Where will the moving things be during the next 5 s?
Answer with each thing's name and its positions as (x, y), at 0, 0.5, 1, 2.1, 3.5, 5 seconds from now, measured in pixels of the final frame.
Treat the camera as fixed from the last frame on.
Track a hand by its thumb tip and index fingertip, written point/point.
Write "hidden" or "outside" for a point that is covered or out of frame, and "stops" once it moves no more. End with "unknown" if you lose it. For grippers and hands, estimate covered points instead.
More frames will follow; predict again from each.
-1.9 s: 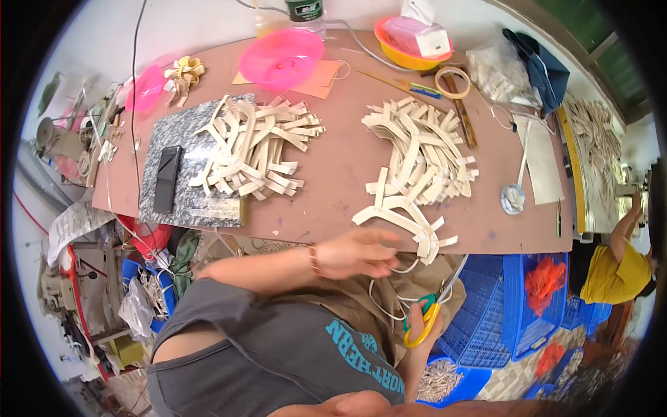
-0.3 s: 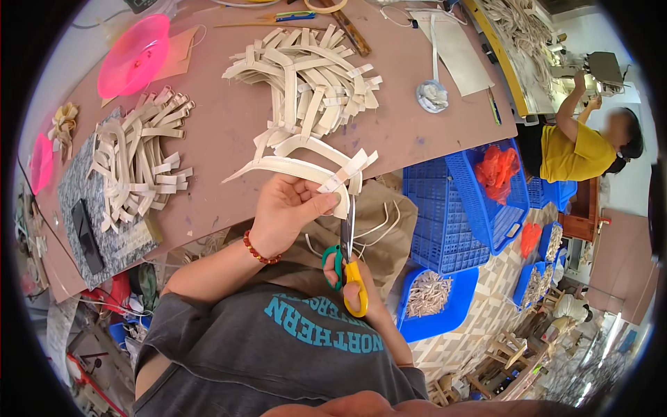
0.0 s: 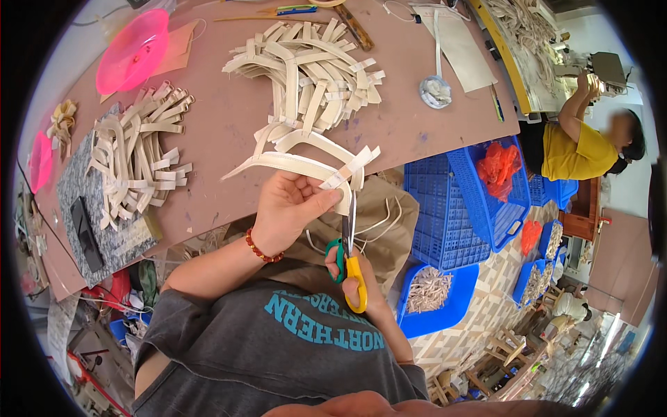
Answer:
scissors with yellow and green handles: (348, 250) (350, 254) (349, 264) (349, 259) (345, 264) (348, 268)
cream branched sandal strap: (303, 167) (302, 167) (304, 165) (303, 172) (279, 196) (312, 182)
left hand: (333, 196)/(330, 171) (334, 203)/(331, 178) (326, 203)/(332, 183) (328, 205)/(331, 192) (321, 222)/(314, 226) (327, 218)/(332, 185)
right hand: (346, 281)/(333, 261) (364, 290)/(334, 274) (345, 290)/(342, 288) (375, 290)/(338, 290) (355, 303)/(337, 282) (352, 302)/(343, 292)

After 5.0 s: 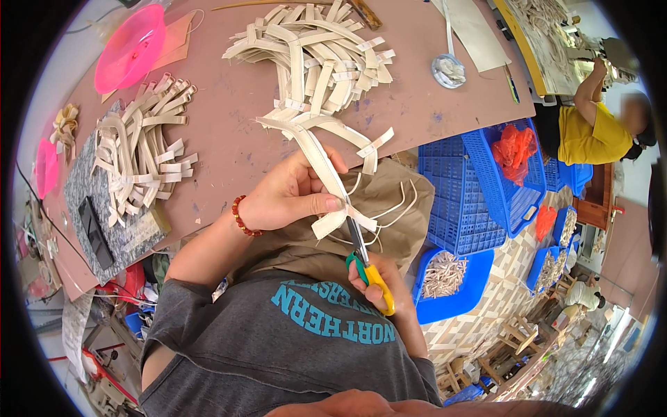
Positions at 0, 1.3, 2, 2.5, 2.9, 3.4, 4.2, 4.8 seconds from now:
cream branched sandal strap: (322, 167) (327, 174) (330, 179) (329, 186) (333, 190) (342, 201) (331, 192) (343, 210)
left hand: (338, 204)/(343, 169) (337, 213)/(343, 179) (334, 202)/(347, 180) (333, 206)/(349, 187) (330, 188)/(341, 161) (339, 198)/(349, 174) (325, 178)/(334, 158) (338, 195)/(346, 166)
right hand: (366, 292)/(357, 280) (351, 284)/(355, 275) (348, 277)/(349, 269) (364, 284)/(350, 270) (358, 278)/(349, 267) (357, 275)/(349, 274) (356, 278)/(348, 268) (374, 283)/(346, 266)

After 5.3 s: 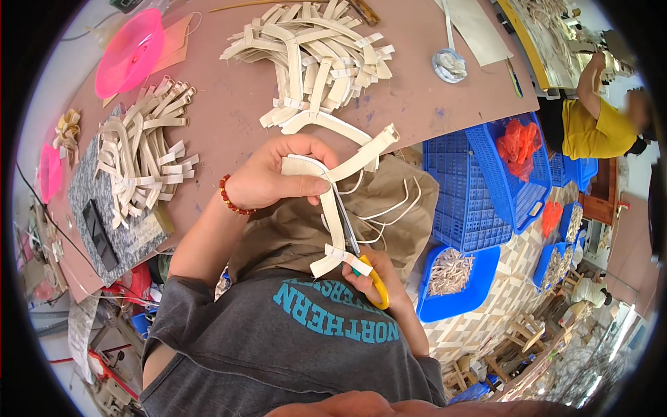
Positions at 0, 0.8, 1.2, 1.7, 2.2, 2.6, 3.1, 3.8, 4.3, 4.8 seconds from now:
scissors with yellow and green handles: (357, 252) (355, 258) (355, 256) (356, 255) (362, 249) (364, 251) (364, 253) (366, 252) (368, 253) (386, 230)
cream branched sandal strap: (332, 215) (328, 231) (334, 231) (329, 230) (342, 217) (341, 218) (339, 221) (328, 229) (323, 231) (342, 215)
left hand: (322, 187)/(333, 173) (314, 208)/(311, 206) (322, 208)/(322, 209) (320, 212)/(320, 213) (335, 195)/(339, 170) (340, 199)/(335, 163) (342, 205)/(336, 164) (337, 212)/(337, 173) (337, 216)/(337, 177) (342, 191)/(348, 163)
right hand: (361, 282)/(347, 269) (347, 289)/(351, 272) (341, 291)/(349, 263) (337, 291)/(366, 260) (345, 284)/(364, 263) (360, 287)/(356, 269) (370, 286)/(355, 274) (358, 285)/(362, 273) (355, 285)/(363, 269) (371, 251)/(369, 251)

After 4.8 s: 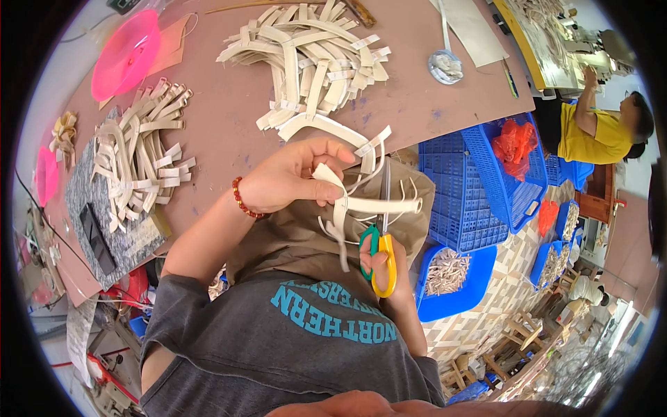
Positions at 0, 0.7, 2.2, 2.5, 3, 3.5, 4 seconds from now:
scissors with yellow and green handles: (384, 231) (370, 233) (384, 253) (384, 254) (435, 245) (446, 210) (438, 210)
cream branched sandal strap: (340, 217) (352, 218) (350, 240) (350, 241) (352, 228) (352, 228) (335, 222)
left hand: (340, 193)/(346, 166) (342, 206)/(345, 179) (320, 226)/(309, 231) (321, 227)/(310, 230) (316, 221)/(304, 227) (306, 244)/(296, 250) (279, 231)/(271, 232)
right hand: (368, 252)/(367, 253) (358, 256)/(363, 252) (378, 270)/(415, 256) (379, 270)/(419, 257) (400, 266)/(414, 246) (397, 222)/(410, 214) (389, 224)/(401, 220)

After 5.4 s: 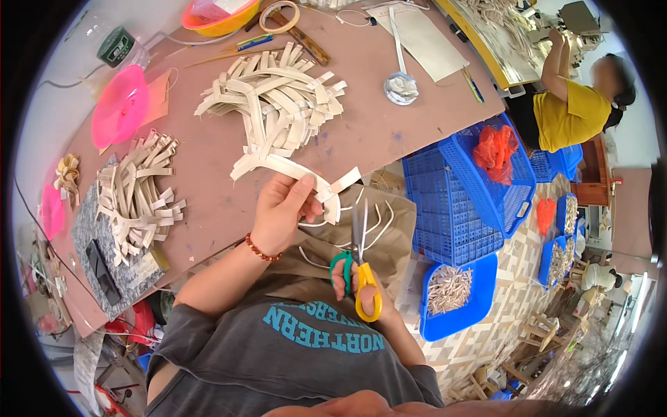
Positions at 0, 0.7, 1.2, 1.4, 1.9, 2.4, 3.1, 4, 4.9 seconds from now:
scissors with yellow and green handles: (357, 256) (346, 258) (343, 263) (342, 267) (345, 272) (349, 274) (346, 278) (342, 275) (342, 273)
cream branched sandal strap: (295, 170) (289, 177) (290, 185) (286, 186) (288, 188) (295, 193) (302, 204) (308, 202) (310, 212)
left hand: (313, 181)/(317, 179) (303, 188)/(296, 172) (307, 197)/(301, 183) (304, 199)/(299, 187) (308, 202)/(301, 185) (316, 215)/(309, 194) (317, 236)/(315, 213) (317, 230)/(320, 213) (318, 243)/(325, 220)
right hand: (364, 290)/(339, 272) (346, 289)/(332, 269) (353, 293)/(326, 278) (358, 301)/(329, 284) (340, 296)/(335, 297) (340, 301)/(343, 301) (346, 301)/(346, 303) (342, 298)/(337, 296) (352, 299)/(337, 292)

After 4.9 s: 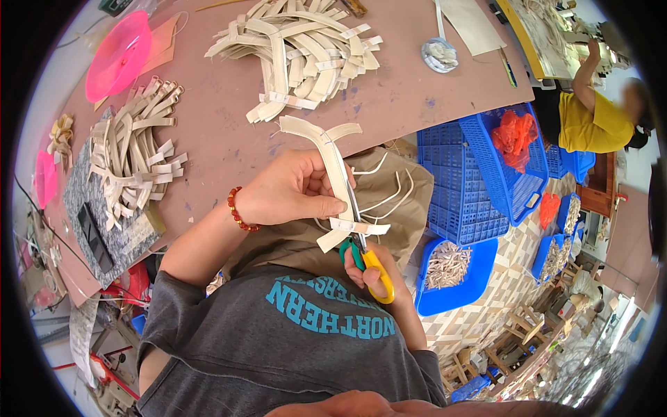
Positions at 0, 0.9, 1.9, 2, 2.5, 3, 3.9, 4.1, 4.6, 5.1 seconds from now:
cream branched sandal strap: (338, 175) (348, 193) (339, 208) (339, 209) (333, 215) (322, 219) (334, 216) (331, 212) (324, 215) (318, 223)
left hand: (343, 211)/(352, 185) (338, 188)/(343, 173) (332, 180)/(339, 167) (334, 182)/(338, 169) (327, 187)/(324, 188) (322, 198)/(314, 198) (344, 200)/(343, 155) (346, 192)/(342, 152) (343, 191)/(335, 156) (343, 202)/(336, 167)
right hand: (375, 277)/(351, 265) (348, 265)/(347, 265) (343, 267)/(345, 268) (342, 267)/(345, 267) (342, 268)/(345, 269) (342, 270)/(349, 268) (350, 270)/(349, 266) stops

